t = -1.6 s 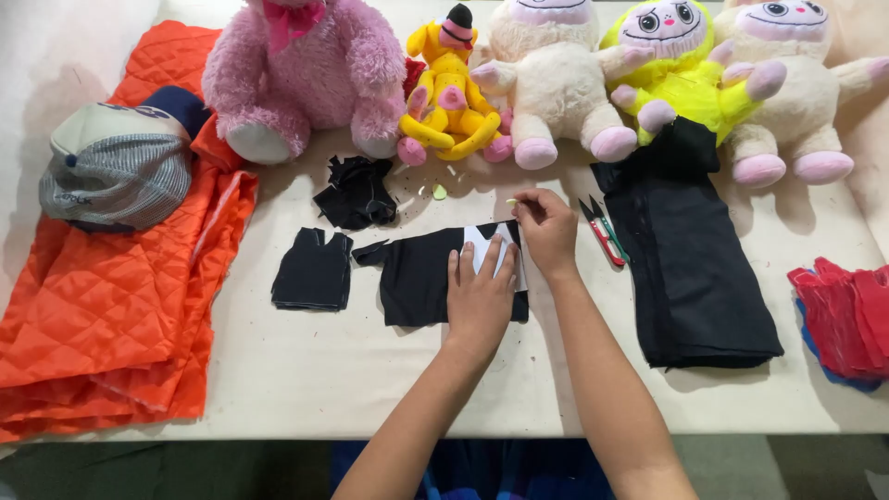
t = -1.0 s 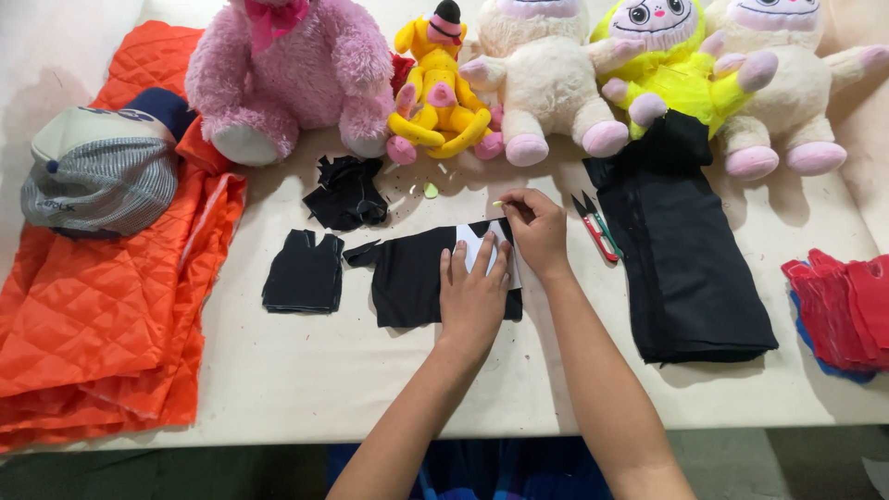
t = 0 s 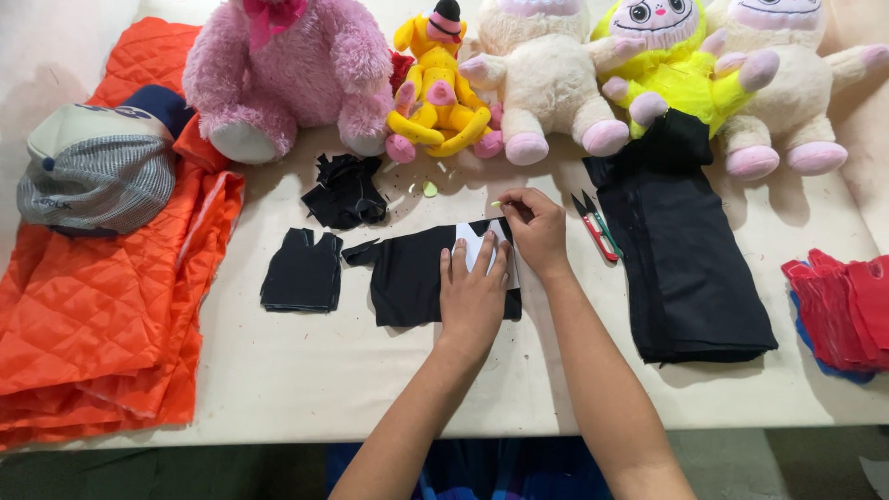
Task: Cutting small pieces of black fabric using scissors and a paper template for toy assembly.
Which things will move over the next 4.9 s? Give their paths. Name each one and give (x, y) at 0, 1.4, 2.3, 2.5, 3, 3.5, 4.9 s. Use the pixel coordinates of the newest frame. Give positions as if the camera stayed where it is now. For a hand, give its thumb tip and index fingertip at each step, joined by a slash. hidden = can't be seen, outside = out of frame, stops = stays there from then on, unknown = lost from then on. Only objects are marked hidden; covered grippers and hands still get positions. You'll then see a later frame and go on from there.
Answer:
small yellow-green chalk piece: (496, 204) (491, 228) (466, 207) (461, 213) hidden hidden hidden
left hand: (504, 274)/(504, 245) (498, 285)/(508, 251) (498, 289)/(508, 253) (496, 291)/(505, 252) (493, 295)/(504, 255) (498, 292)/(493, 270) (492, 291)/(505, 256)
right hand: (504, 206)/(500, 200) (489, 221)/(485, 217) (474, 205)/(465, 199) (464, 205)/(459, 206) (469, 218)/(461, 229) (470, 232)/(456, 246) (468, 275)/(464, 255)

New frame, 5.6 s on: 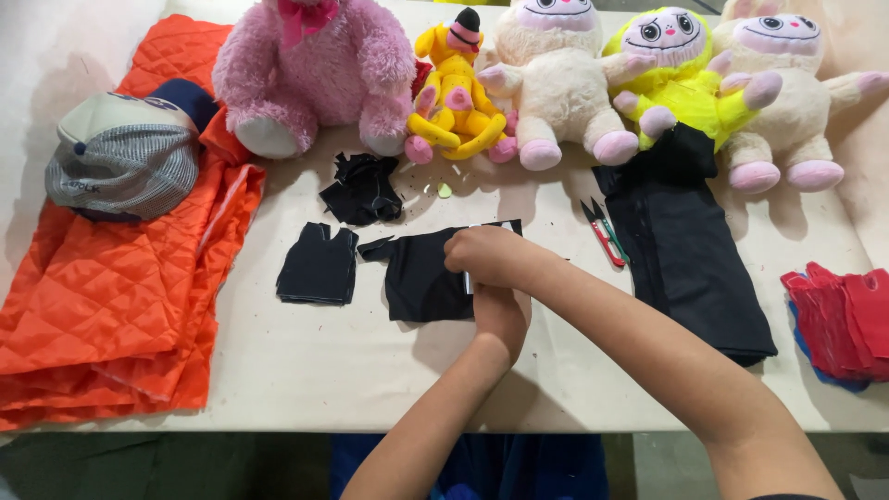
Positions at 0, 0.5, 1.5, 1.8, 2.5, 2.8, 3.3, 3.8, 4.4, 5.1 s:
black fabric piece: (431, 278) (431, 278) (431, 278) (431, 278) (431, 278) (431, 278) (431, 278) (431, 278) (472, 279) (482, 300)
white paper template: (469, 279) (469, 279) (469, 279) (469, 279) (469, 279) (469, 279) (469, 279) (503, 265) (523, 215) (533, 202)
small yellow-green chalk piece: hidden hidden hidden hidden hidden hidden hidden (545, 233) (536, 193) (535, 183)
left hand: (509, 288)/(508, 263) (514, 291)/(513, 264) (497, 271)/(511, 255) (491, 265)/(508, 258) (476, 262)/(510, 255) (476, 258)/(509, 255) (474, 261)/(509, 256) (479, 257)/(511, 235) (463, 224)/(463, 216) (473, 260)/(465, 232)
right hand: (478, 251)/(468, 270) (488, 230)/(473, 244) (542, 285)/(534, 282) (541, 287)/(534, 283) (515, 284)/(515, 287) (478, 287)/(477, 292) (512, 284)/(510, 293) (546, 232)/(545, 226) (538, 197)/(531, 185) (577, 235)/(587, 216)

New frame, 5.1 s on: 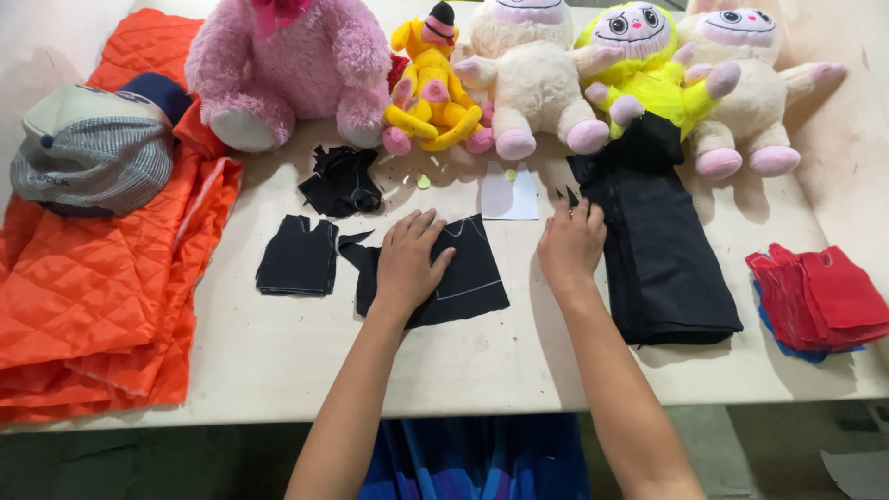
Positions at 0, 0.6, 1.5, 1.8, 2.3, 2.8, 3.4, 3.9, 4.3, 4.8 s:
black fabric piece: (451, 275) (459, 266) (442, 246) (442, 242) (434, 242) (442, 250) (426, 255) (421, 246) (413, 246) (423, 253)
red and green thread snips: (572, 208) (524, 212) (524, 197) (496, 206) (488, 225) (489, 230) (491, 224) (473, 216) hidden hidden
left hand: (451, 249)/(442, 222) (460, 221)/(454, 220) (450, 220)/(440, 210) (445, 213)/(451, 216) (422, 199)/(424, 220) (451, 213)/(449, 204) (453, 228)/(458, 210) (461, 232)/(460, 210) (459, 234)/(456, 205) (465, 243)/(464, 211)
right hand: (552, 223)/(561, 205) (530, 213)/(514, 205) (518, 208)/(516, 195) (474, 230)/(483, 199) (465, 255)/(466, 238) (469, 256)/(464, 233) (471, 239)/(474, 232) (476, 231)/(464, 220) (484, 231)/(471, 241) (480, 235)/(470, 245)

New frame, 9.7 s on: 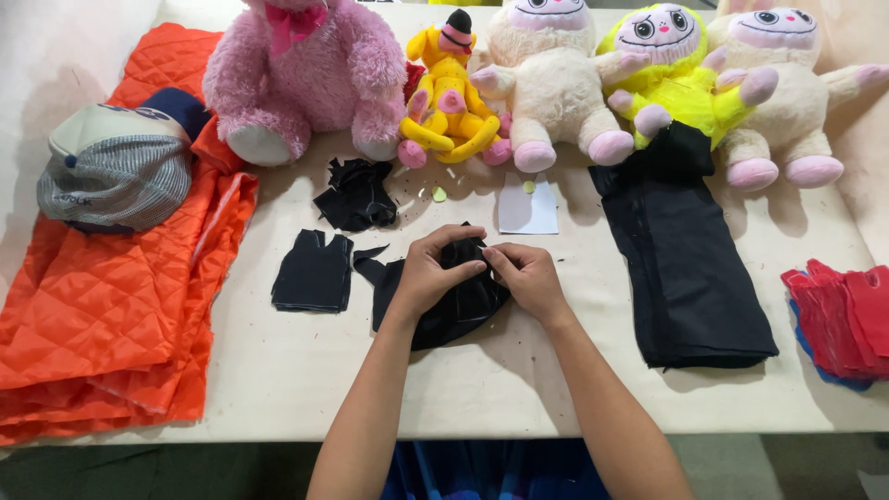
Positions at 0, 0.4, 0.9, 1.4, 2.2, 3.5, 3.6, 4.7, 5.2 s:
left hand: (489, 267)/(485, 227) (489, 267)/(485, 225) (494, 272)/(489, 226) (494, 273)/(487, 222) (498, 278)/(491, 221) (499, 284)/(489, 216) (499, 284)/(489, 216) (497, 283)/(483, 210) (486, 280)/(473, 202)
right hand: (489, 249)/(481, 256) (490, 248)/(482, 257) (489, 249)/(480, 256) (490, 248)/(482, 256) (494, 248)/(486, 259) (496, 246)/(492, 266) (496, 247)/(491, 265) (495, 247)/(493, 271) (495, 245)/(498, 279)

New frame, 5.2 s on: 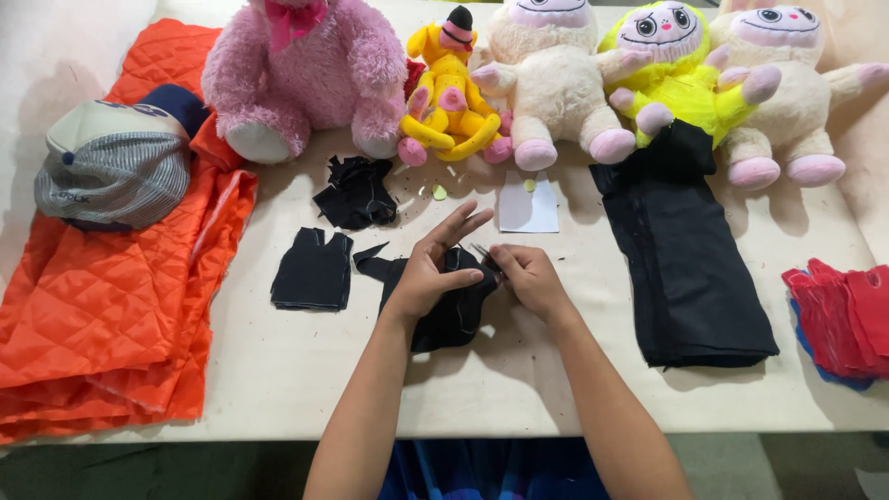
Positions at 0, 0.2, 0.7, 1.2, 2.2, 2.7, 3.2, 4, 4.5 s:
black fabric piece: (447, 306) (442, 309) (444, 307) (447, 311) (441, 310) (449, 302) (444, 281) (494, 271) (469, 235)
red and green thread snips: (490, 261) (494, 255) (517, 242) (516, 241) (514, 243) (500, 249) (502, 253) (587, 218) (563, 222)
tiny black fabric scrap: hidden hidden (484, 248) (483, 254) (422, 241) (392, 234) (392, 234) (392, 234) hidden
left hand: (485, 278)/(472, 199) (468, 293)/(470, 200) (473, 268)/(470, 199) (482, 254)/(481, 245) (444, 266)/(440, 262) (463, 249)/(457, 223) (438, 231)/(430, 210) (452, 259)/(452, 231) (366, 223)/(373, 188)
right hand: (494, 243)/(497, 277) (494, 237)/(474, 240) (490, 251)/(495, 243) (487, 250)/(494, 242) (499, 241)/(497, 243) (482, 259)/(484, 252) (476, 261)/(478, 254) (565, 225)/(564, 210) (542, 222)/(537, 211)

